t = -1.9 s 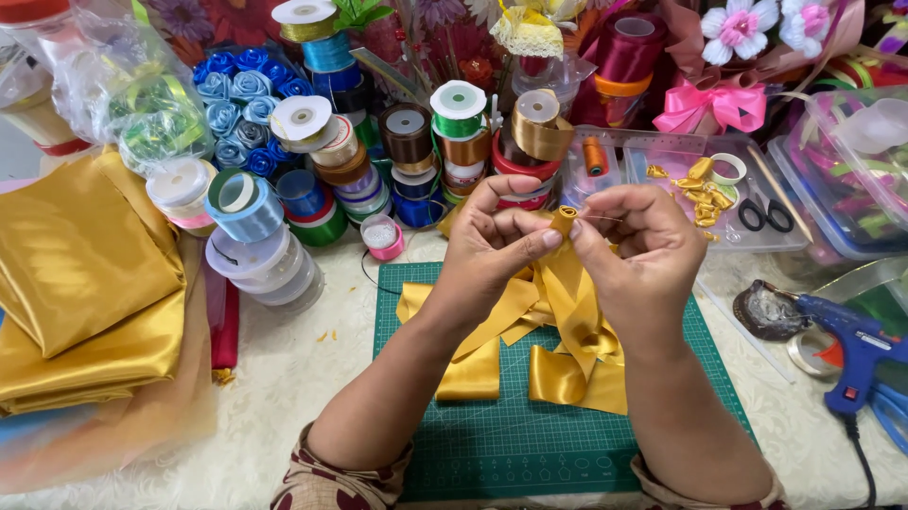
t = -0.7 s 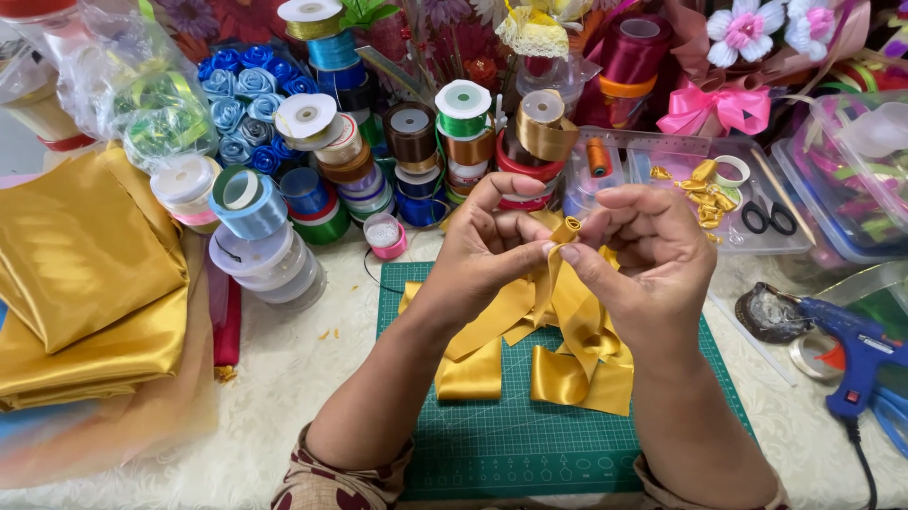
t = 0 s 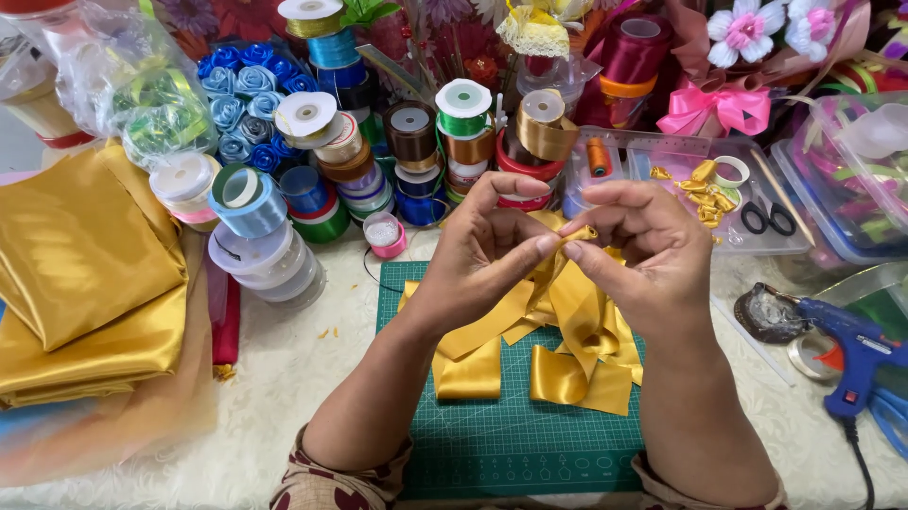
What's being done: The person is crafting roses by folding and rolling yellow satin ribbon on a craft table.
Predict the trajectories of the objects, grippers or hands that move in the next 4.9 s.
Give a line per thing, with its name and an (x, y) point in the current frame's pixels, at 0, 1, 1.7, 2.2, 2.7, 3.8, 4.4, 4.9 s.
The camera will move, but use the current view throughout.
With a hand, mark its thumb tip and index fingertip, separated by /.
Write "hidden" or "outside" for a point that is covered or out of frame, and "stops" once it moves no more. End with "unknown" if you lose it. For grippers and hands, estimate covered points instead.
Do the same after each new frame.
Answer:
rolled yellow satin ribbon rosebud: (570, 238) (511, 246) (562, 217) (555, 207) (389, 167) (400, 138) (461, 154) (485, 167)
left hand: (554, 249)/(546, 190) (545, 234)/(529, 165) (557, 230)/(529, 174) (541, 221)/(527, 162) (393, 181)/(325, 138) (395, 144)/(347, 97) (457, 166)/(411, 105) (482, 180)/(447, 113)
right hand: (566, 249)/(588, 193) (518, 243)/(527, 247) (551, 225)/(573, 194) (516, 287)/(531, 296) (595, 118)/(590, 106) outside (536, 164)/(523, 168) (507, 188)/(495, 183)

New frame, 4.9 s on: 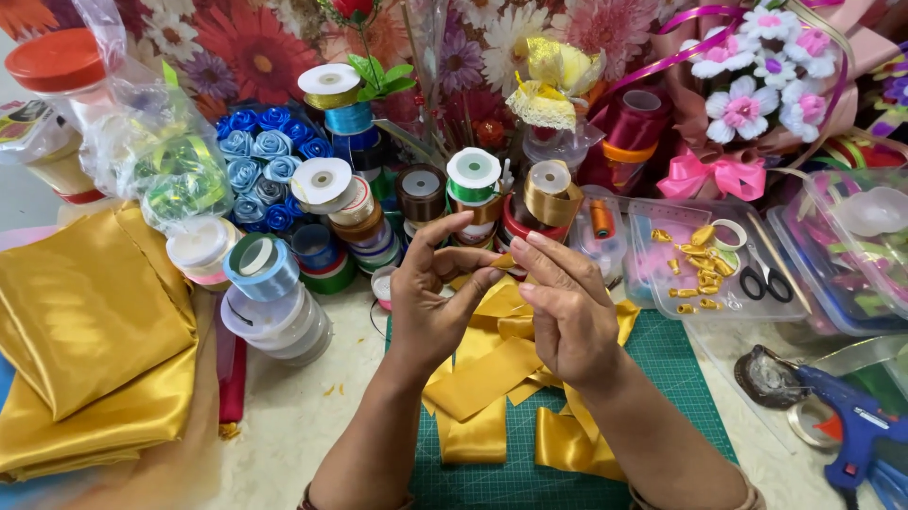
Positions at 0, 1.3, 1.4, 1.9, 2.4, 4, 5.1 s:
rolled yellow satin ribbon rosebud: (504, 262) (532, 294) (533, 294) (534, 295) (545, 307) (324, 221) (204, 232)
left hand: (500, 272)/(468, 210) (524, 317)/(509, 245) (524, 318)/(511, 246) (525, 317)/(517, 247) (535, 331)/(524, 259) (326, 237)/(268, 216) (208, 245)/(156, 242)
right hand: (529, 298)/(515, 288) (562, 334)/(548, 323) (562, 334)/(546, 324) (562, 334)/(548, 323) (565, 332)/(558, 333) unknown

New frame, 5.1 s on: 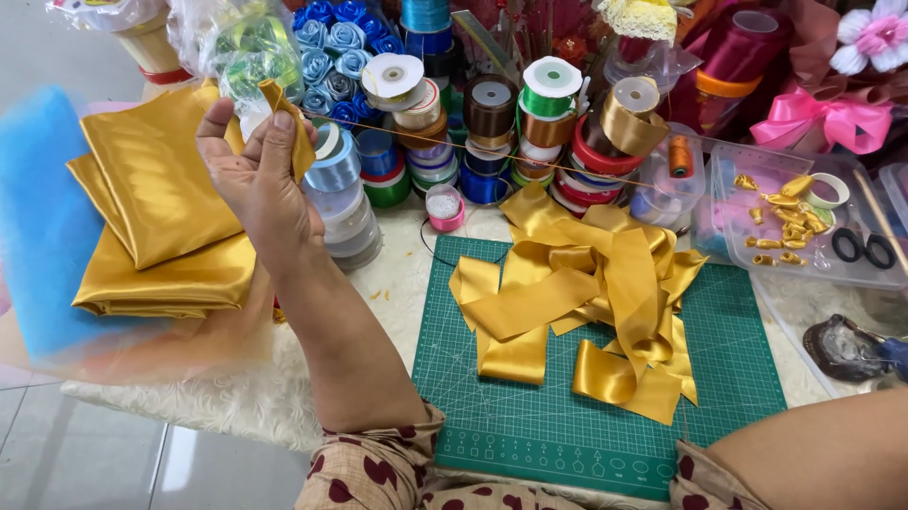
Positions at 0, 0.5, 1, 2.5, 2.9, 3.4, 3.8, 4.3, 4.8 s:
rolled yellow satin ribbon rosebud: (277, 103) (270, 103) (334, 103) (567, 177) (573, 185) (592, 200) (600, 205) (602, 210) (588, 204)
sewing needle with thread: hidden hidden hidden (557, 243) (579, 233) (612, 218) (616, 222) (619, 228) (612, 235)
left hand: (280, 114)/(231, 109) (274, 115)/(223, 111) (341, 123)/(317, 91) (560, 194)/(520, 138) (564, 205)/(536, 148) (578, 219)/(572, 168) (588, 225)/(579, 171) (589, 228)/(579, 171) (577, 225)/(563, 165)

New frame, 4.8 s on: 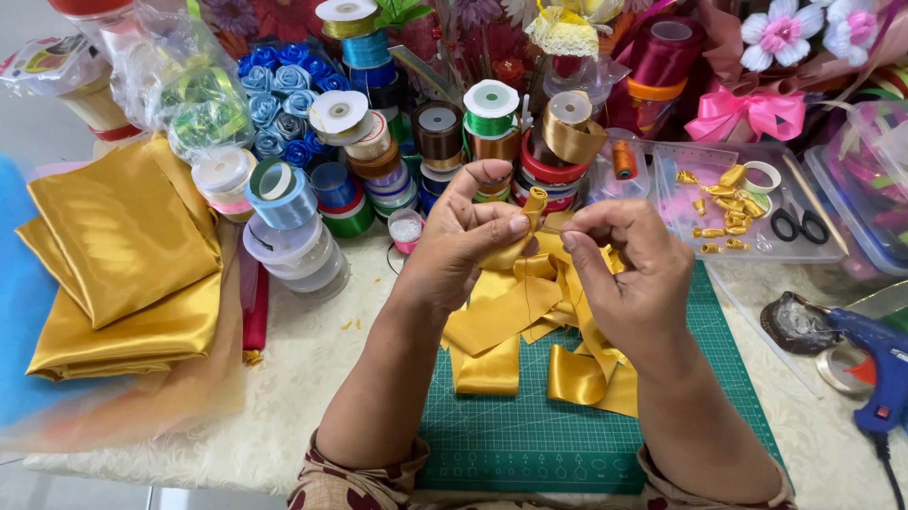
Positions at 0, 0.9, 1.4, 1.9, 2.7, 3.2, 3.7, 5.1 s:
rolled yellow satin ribbon rosebud: (533, 205) (496, 176) (274, 143) (313, 139) (547, 235) (557, 227) (520, 192) (552, 191)
sewing needle with thread: (553, 231) hidden hidden hidden (555, 235) (568, 225) (523, 225) hidden
left hand: (524, 226)/(507, 172) (489, 188)/(454, 148) (267, 155)/(219, 137) (315, 148)/(249, 128) (543, 240)/(538, 187) (552, 233)/(559, 222) (508, 195)/(516, 201) (538, 202)/(541, 190)
right hand: (576, 227)/(577, 224) (703, 229)/(696, 229) unknown

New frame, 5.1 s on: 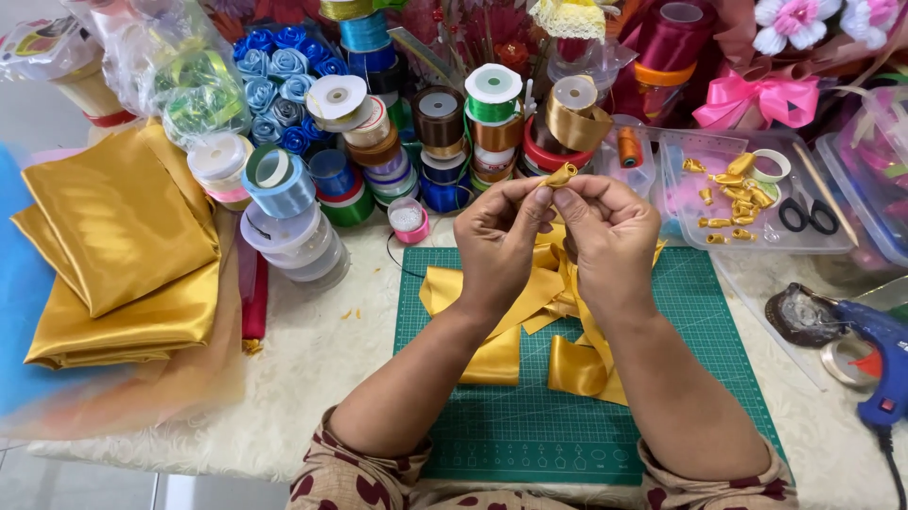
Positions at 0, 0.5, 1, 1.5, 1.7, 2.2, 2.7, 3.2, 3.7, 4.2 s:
rolled yellow satin ribbon rosebud: (559, 178) (558, 182) (568, 215) (564, 232) (567, 268) (529, 217) (539, 175) (546, 205) (533, 194) (537, 198)
left hand: (545, 190)/(548, 178) (544, 191)/(543, 186) (551, 220)/(557, 220) (547, 238)/(550, 238) (551, 265)/(551, 258) (540, 224)/(545, 215) (525, 183)/(534, 191) (532, 209)/(537, 218) (523, 207)/(527, 207) (524, 214)/(530, 220)
right hand: (558, 188)/(560, 185) (561, 191)/(563, 184) (560, 212)/(562, 194) (567, 213)/(564, 207) (568, 218)/(564, 217) (546, 217)/(528, 210) (551, 196)/(544, 192) (551, 205)/(545, 202) (539, 227)/(535, 237) (545, 239)/(535, 257)

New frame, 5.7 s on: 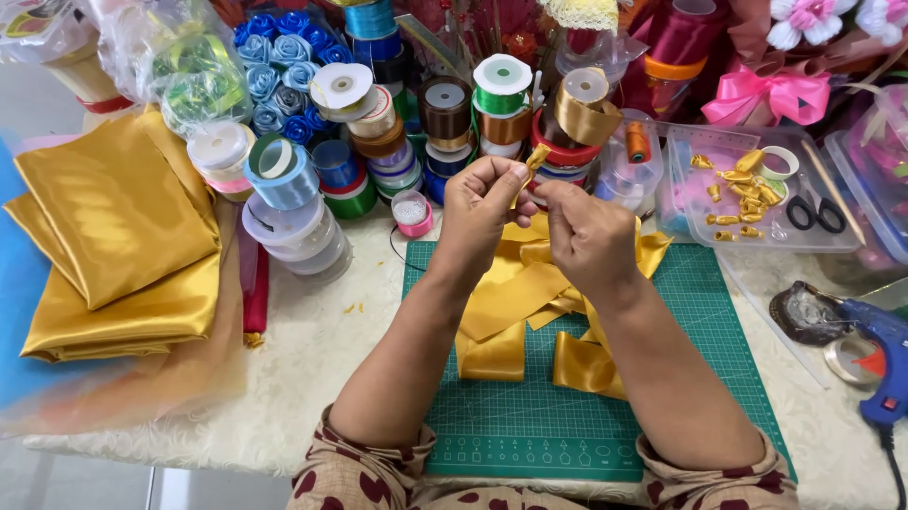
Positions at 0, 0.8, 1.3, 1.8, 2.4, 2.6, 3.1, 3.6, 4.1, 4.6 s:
rolled yellow satin ribbon rosebud: (535, 160) (257, 108) (296, 106) (438, 130) (556, 178) (565, 181) (568, 179) (570, 181) stops
sewing needle with thread: (535, 184) hidden hidden hidden (553, 204) (560, 201) (565, 200) (567, 200) (569, 199) (575, 199)
left hand: (524, 168)/(530, 176) (255, 130)/(273, 129) (291, 127)/(306, 130) (424, 147)/(424, 164) (538, 191)/(544, 197) (546, 193)/(554, 199) (550, 192)/(559, 196) (552, 194)/(561, 196) (557, 195)/(565, 196) (561, 199)/(571, 195)

